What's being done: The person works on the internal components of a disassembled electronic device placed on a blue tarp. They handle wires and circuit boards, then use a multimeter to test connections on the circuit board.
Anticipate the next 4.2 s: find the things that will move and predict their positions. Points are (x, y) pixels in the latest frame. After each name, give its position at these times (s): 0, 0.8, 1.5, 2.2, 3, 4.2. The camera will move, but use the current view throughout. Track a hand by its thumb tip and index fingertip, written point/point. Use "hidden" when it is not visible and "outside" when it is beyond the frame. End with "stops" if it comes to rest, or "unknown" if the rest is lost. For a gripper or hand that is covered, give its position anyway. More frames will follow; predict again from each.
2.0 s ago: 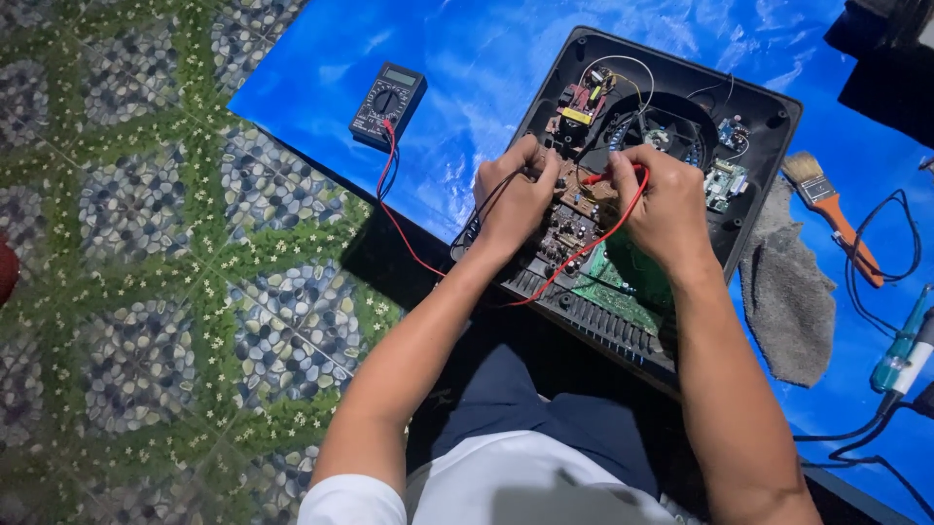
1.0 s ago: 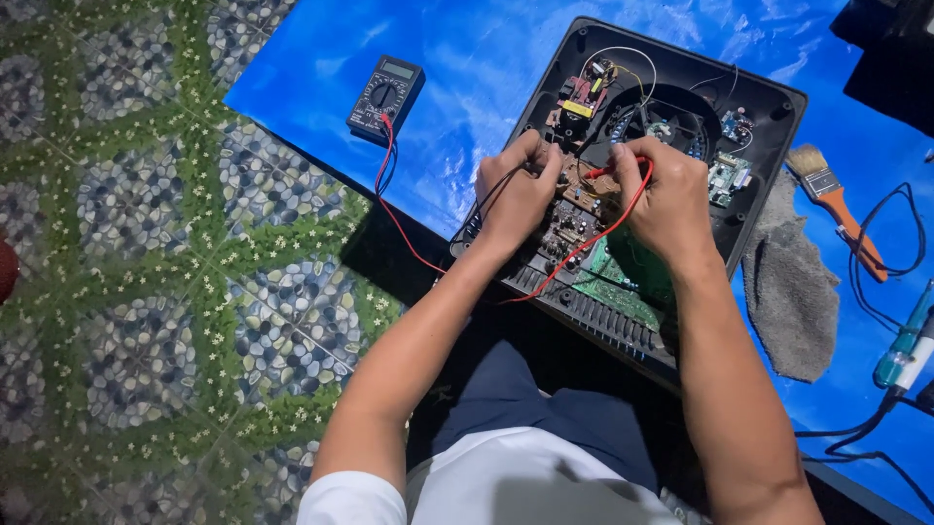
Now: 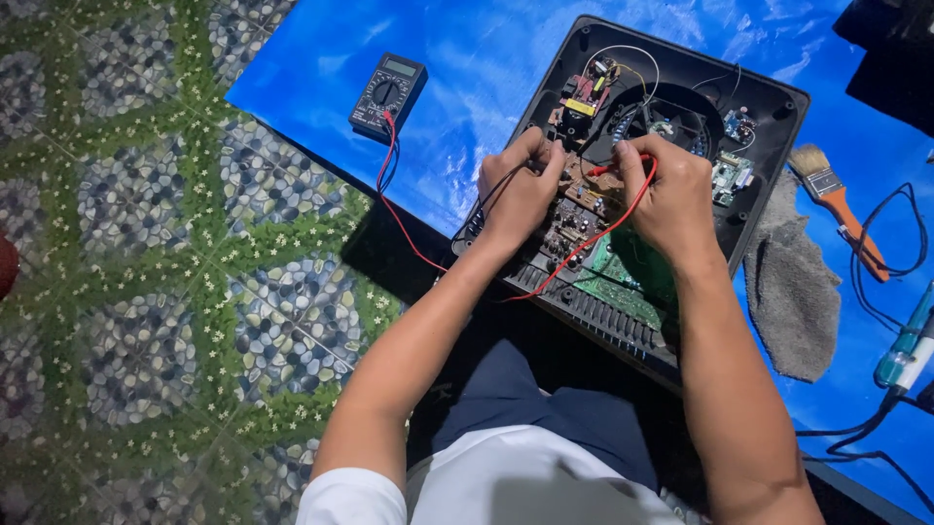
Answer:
black multimeter probe: (537, 166) (538, 169) (538, 168) (533, 171) (535, 172) (560, 154)
left hand: (556, 142)/(544, 169) (556, 140)/(546, 174) (560, 143)/(545, 175) (552, 146)/(540, 177) (558, 147)/(543, 175) (576, 132)/(565, 161)
right hand: (623, 145)/(616, 164) (620, 146)/(614, 163) (619, 145)/(614, 164) (620, 148)/(614, 169) (635, 138)/(626, 161) (642, 136)/(634, 159)

